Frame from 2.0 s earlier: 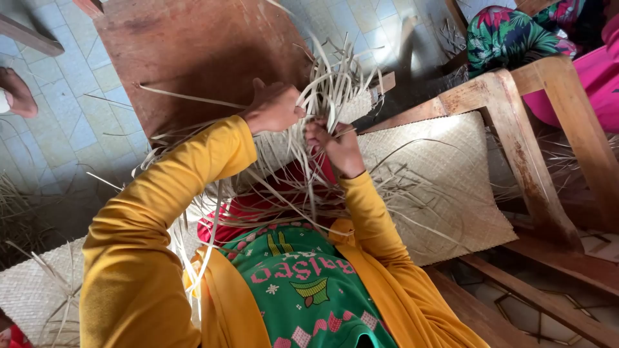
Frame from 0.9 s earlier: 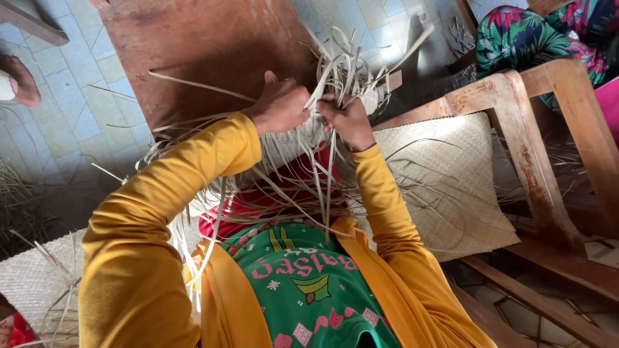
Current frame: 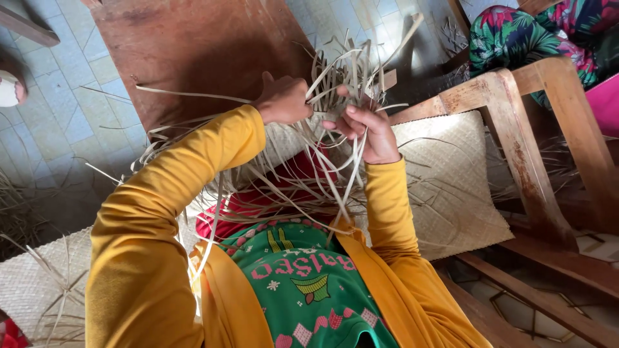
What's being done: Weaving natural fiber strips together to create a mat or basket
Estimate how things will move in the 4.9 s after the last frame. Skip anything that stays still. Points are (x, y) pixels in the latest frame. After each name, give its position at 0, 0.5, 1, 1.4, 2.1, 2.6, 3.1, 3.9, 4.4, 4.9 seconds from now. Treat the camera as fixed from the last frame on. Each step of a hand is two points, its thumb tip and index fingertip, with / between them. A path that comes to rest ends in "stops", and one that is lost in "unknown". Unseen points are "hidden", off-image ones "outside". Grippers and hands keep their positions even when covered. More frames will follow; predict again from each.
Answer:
right hand: (347, 109)/(335, 90) (311, 124)/(308, 125) (329, 98)/(329, 95) (320, 101)/(323, 102) (313, 123)/(316, 118) (337, 105)/(335, 99) (331, 109)/(335, 93) (336, 103)/(328, 111) (324, 103)/(327, 108) (315, 128)/(316, 121)

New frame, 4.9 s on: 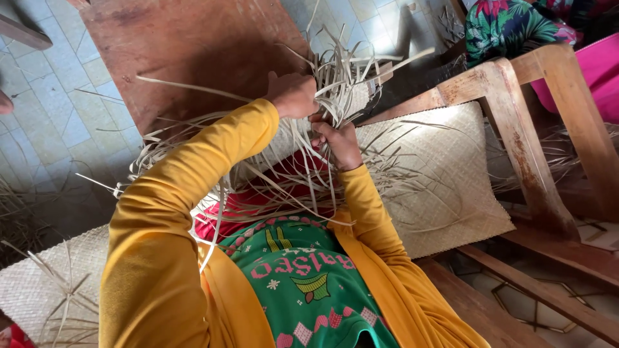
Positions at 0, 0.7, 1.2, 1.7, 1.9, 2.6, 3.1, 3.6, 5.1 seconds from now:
left hand: (317, 105)/(307, 102) (319, 109)/(312, 101) (319, 108)/(311, 104) (316, 114)/(311, 108) (315, 111)/(311, 105) (321, 106)/(313, 99) (321, 111)/(315, 103) (327, 106)/(326, 105) (320, 69)/(336, 63)
right hand: (312, 126)/(313, 119) (323, 121)/(318, 125) (316, 122)/(315, 127) (333, 106)/(338, 110) (331, 107)/(334, 115) (318, 123)/(317, 135) (346, 117)/(355, 104) (331, 127)/(326, 81) (348, 144)/(358, 155)

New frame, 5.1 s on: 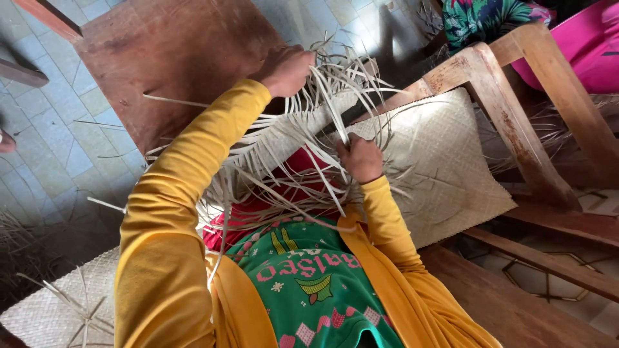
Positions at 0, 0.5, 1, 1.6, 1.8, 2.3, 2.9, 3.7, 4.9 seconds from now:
partly woven fiber strip piece on a wooden slat: (279, 140) (284, 143) (285, 143) (289, 148) (287, 151) (282, 142) (278, 141) (266, 154) (262, 156)
left hand: (299, 74)/(314, 67) (316, 46)/(322, 44) (354, 55)/(360, 48) (313, 128)/(318, 132) (326, 108)/(360, 103) (334, 61)/(325, 76) (309, 138)/(311, 148) (107, 201)/(109, 198) (164, 235)/(154, 220)
right hand: (337, 142)/(348, 152) (361, 136)/(370, 148) (361, 129)/(370, 137) (337, 144)/(337, 146) (340, 138)/(338, 138) (334, 138)/(331, 137) (485, 138)/(461, 122) (351, 109)/(343, 120) (340, 103)/(327, 100)

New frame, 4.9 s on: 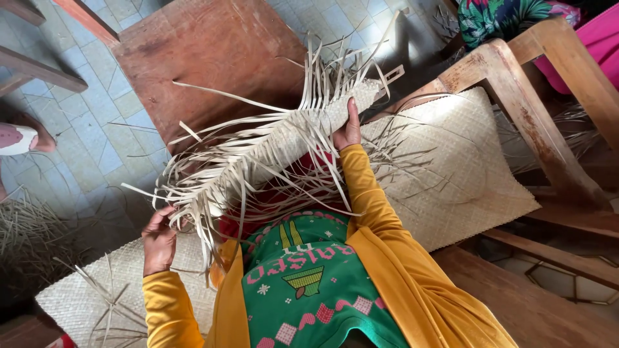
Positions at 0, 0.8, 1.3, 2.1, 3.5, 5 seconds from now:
partly woven fiber strip piece on a wooden slat: (276, 147) (271, 156) (259, 153) (259, 152) (285, 160) (289, 134)
left hand: (182, 220)/(174, 206) (175, 222)/(170, 214) (138, 238)/(138, 224) (205, 214)/(199, 205) (192, 246)/(188, 229) (283, 43)/(290, 48)
right hand: (352, 96)/(340, 94) (346, 98)/(335, 96) (337, 92)/(330, 88) (340, 89)/(328, 88) (344, 132)/(341, 120) (334, 102)/(336, 100)

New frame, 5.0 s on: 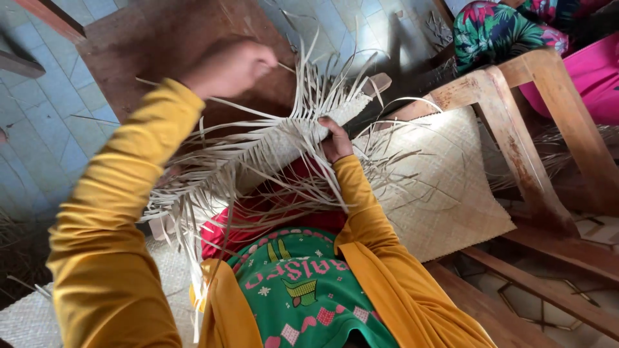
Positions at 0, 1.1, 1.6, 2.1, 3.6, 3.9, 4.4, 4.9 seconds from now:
left hand: (267, 66)/(275, 71) (316, 111)/(311, 110) unknown
right hand: (319, 120)/(321, 116) (316, 119)/(319, 115) (316, 117)/(321, 117) (321, 105)/(312, 106) (322, 130)/(325, 118) (317, 131)/(321, 127) (323, 126)/(320, 123) (331, 122)/(332, 112)

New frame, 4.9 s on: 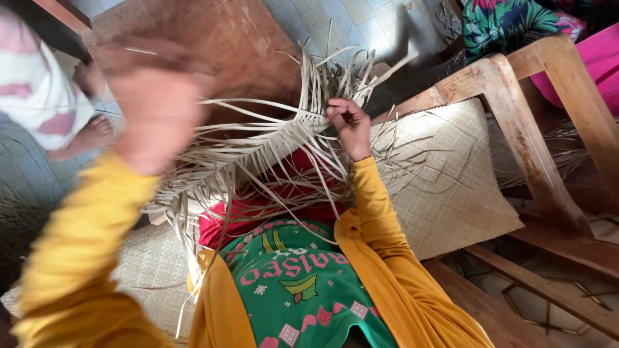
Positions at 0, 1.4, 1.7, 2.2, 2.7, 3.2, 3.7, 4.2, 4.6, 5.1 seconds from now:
partly woven fiber strip piece on a wooden slat: (271, 147) (279, 136) (274, 137) (269, 142) (269, 142) (267, 144) (267, 144) (269, 143) (270, 143) (264, 149)
left hand: (183, 103)/(185, 107) (275, 111)/(272, 113) (275, 102)/(276, 111) (275, 102)/(276, 108) (279, 107)/(277, 110) (282, 110)/(277, 117) (283, 112)/(276, 120) (286, 108)/(281, 116) (290, 112)/(286, 114) (291, 110)/(288, 117)
right hand: (327, 111)/(328, 99) (288, 89)/(292, 85) (286, 89)/(289, 82) (282, 120)/(284, 114) (308, 101)/(303, 98) (285, 119)/(289, 120) (297, 87)/(298, 89) (296, 104)/(300, 106) (291, 123)/(294, 120) (330, 137)/(301, 103)

